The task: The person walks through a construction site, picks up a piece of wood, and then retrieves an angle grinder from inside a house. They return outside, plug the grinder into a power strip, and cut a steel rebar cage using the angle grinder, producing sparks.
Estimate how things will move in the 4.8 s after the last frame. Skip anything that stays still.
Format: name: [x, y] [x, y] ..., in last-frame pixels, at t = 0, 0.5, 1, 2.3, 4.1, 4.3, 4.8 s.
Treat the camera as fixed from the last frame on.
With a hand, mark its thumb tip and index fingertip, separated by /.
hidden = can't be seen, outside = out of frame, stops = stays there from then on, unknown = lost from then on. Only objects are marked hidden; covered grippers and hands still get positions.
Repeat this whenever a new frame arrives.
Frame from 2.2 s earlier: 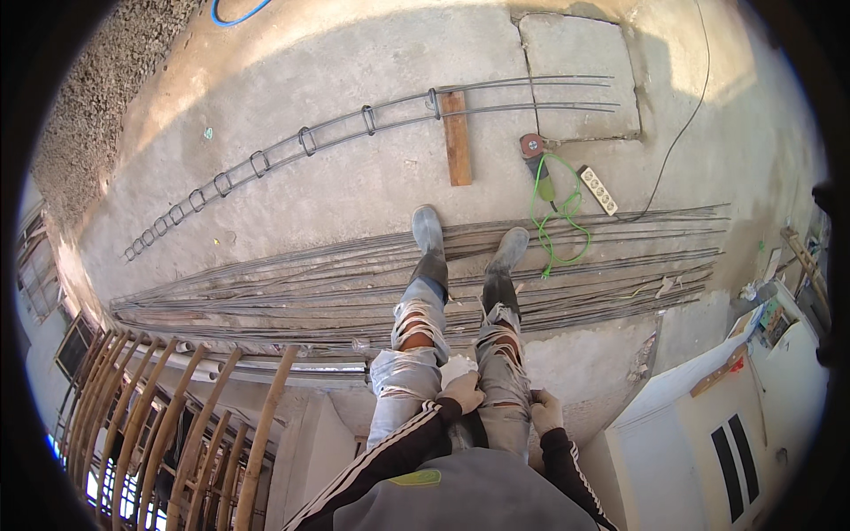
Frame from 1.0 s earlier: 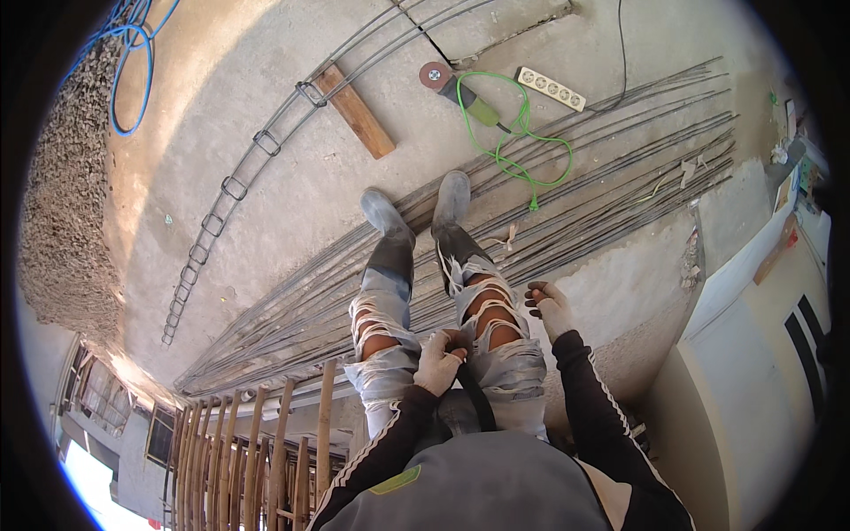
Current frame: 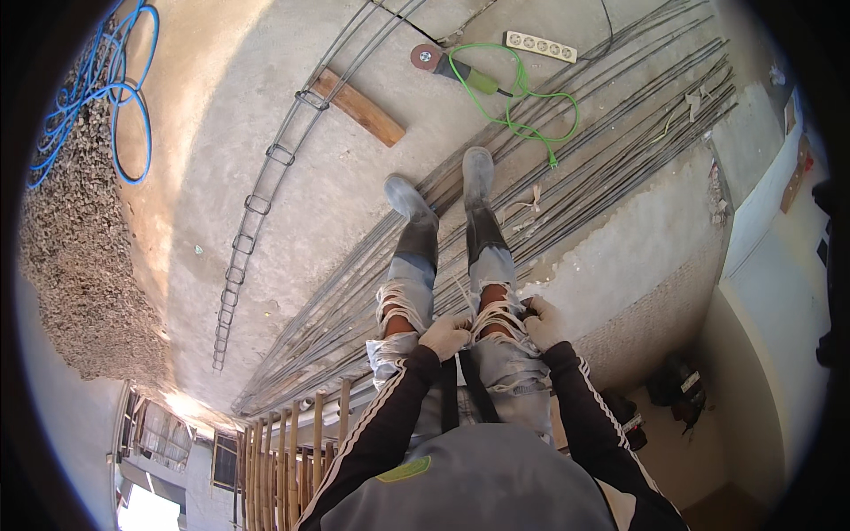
white power strip: [541, 46] [541, 46] [541, 46] [541, 46] [541, 46] [541, 46] [520, 39]
left hand: [466, 333]/[469, 330] [481, 311]/[482, 296] [437, 201]/[448, 185] [428, 211]/[420, 212] [426, 189]/[423, 184] [426, 184]/[425, 176] [421, 182]/[426, 170]
right hand: [527, 318]/[520, 304] [556, 272]/[546, 261] [545, 167]/[550, 163] [740, 275]/[740, 279] [518, 35]/[524, 32] stops

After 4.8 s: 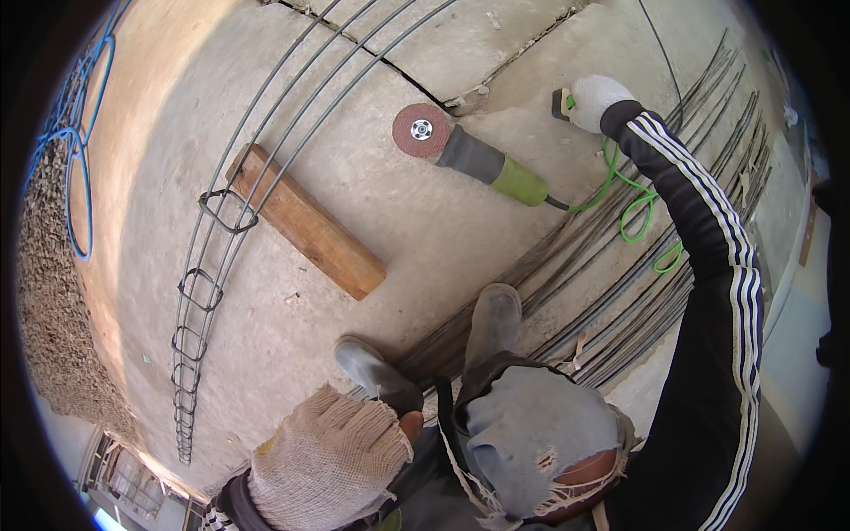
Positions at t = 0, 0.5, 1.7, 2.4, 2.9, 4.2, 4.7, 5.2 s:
green and grey angle grinder: [473, 157] [473, 157] [473, 157] [465, 157] [473, 148] [213, 357] [236, 310] [294, 237]
white power strip: [571, 108] [566, 106] [762, 235] [682, 219] stops
left hand: [404, 448]/[416, 422] [371, 464]/[400, 420] [396, 487]/[420, 453] [394, 443]/[395, 408] [405, 289]/[398, 258] [196, 358]/[206, 311] [209, 301]/[253, 263] [364, 317]/[305, 267]
right hand: [575, 107]/[587, 103] [567, 106]/[574, 107] [774, 258]/[773, 244] [487, 200]/[496, 159] [493, 192]/[505, 158] [281, 376]/[275, 309] [253, 332]/[255, 301] [296, 198]/[300, 217]

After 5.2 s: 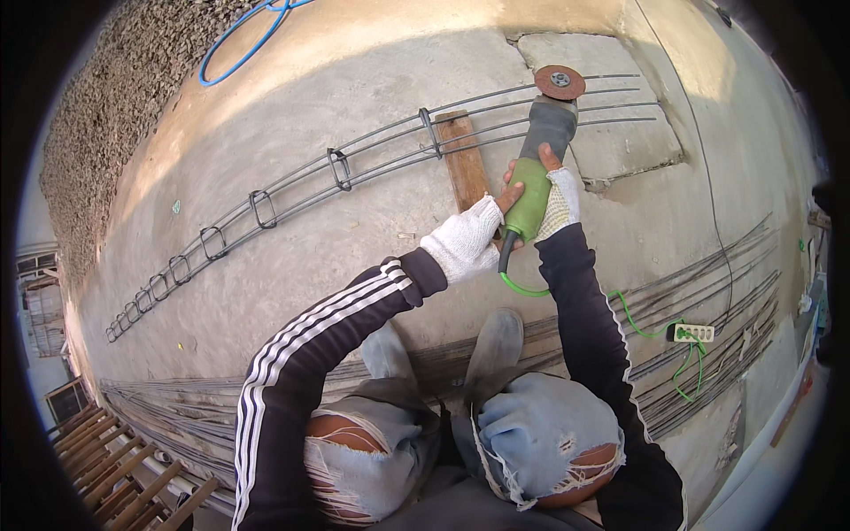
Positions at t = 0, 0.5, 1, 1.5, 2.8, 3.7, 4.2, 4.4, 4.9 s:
green and grey angle grinder: [541, 159] [571, 194] [551, 158] [540, 151] [532, 149] stops
left hand: [514, 251]/[519, 184] [467, 249]/[486, 209] [404, 165]/[398, 160] [413, 158]/[400, 162] stops
right hand: [539, 147]/[517, 163] [561, 208]/[560, 208] [558, 196]/[573, 177] [549, 188]/[566, 168] [541, 183]/[557, 162] [545, 188]/[564, 169] stops

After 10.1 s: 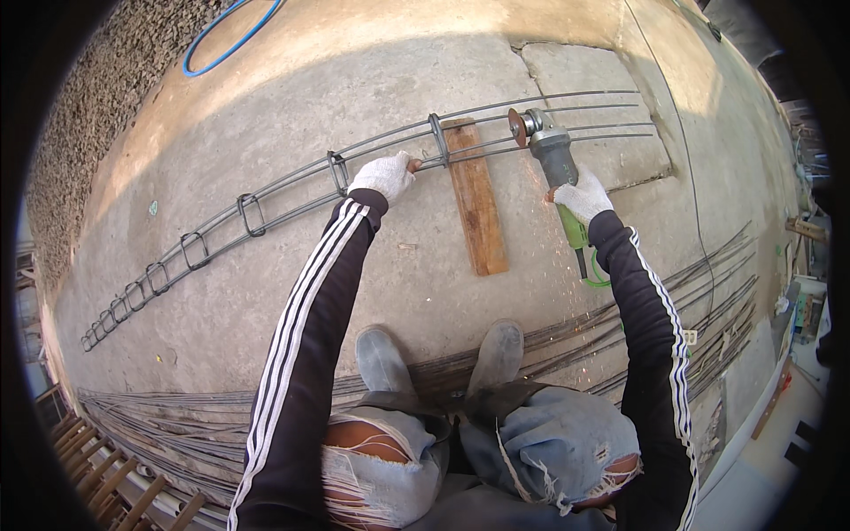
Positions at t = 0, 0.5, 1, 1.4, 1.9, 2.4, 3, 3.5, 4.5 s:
green and grey angle grinder: [556, 167] [560, 174] [557, 169] [562, 171] [557, 169] [556, 170] [575, 174] [561, 189] [555, 188]
right hand: [553, 196]/[567, 181] [555, 206]/[569, 186] [550, 198]/[565, 181] [553, 201]/[567, 183] [549, 199]/[566, 180] [548, 200]/[565, 181] [560, 199]/[570, 186] [549, 215]/[563, 196] [546, 213]/[559, 196]

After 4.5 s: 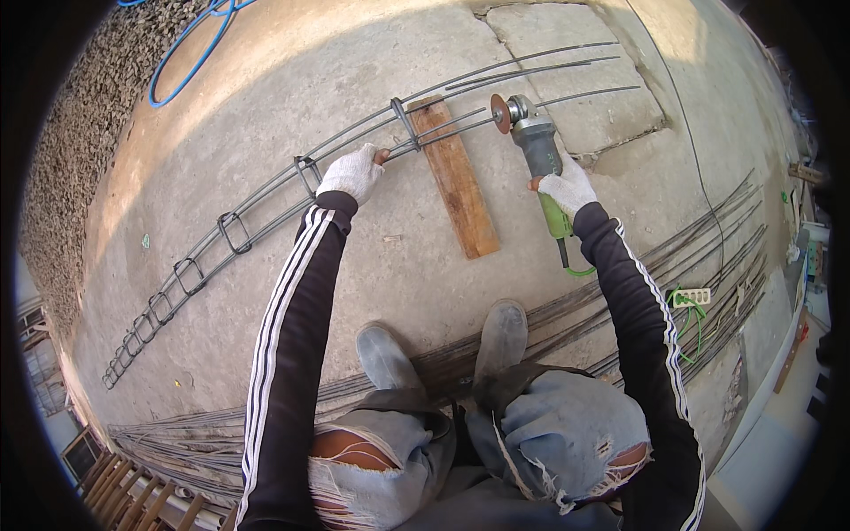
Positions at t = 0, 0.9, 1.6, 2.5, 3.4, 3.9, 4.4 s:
green and grey angle grinder: [541, 155] [565, 152] [549, 144] [531, 132] stops
long steel rebar cage: [309, 177] [309, 181] [319, 198] stops
left hand: [385, 155]/[370, 161] [387, 160]/[369, 169] [359, 168]/[342, 145] [354, 172]/[343, 151] [354, 171]/[343, 150] [349, 166]/[343, 163] [349, 168]/[344, 165]
right hand: [534, 183]/[546, 163] [554, 182]/[564, 165] [540, 175]/[550, 156] [523, 162]/[537, 142] [525, 161]/[542, 141] [529, 163]/[546, 144] [532, 165]/[544, 144]

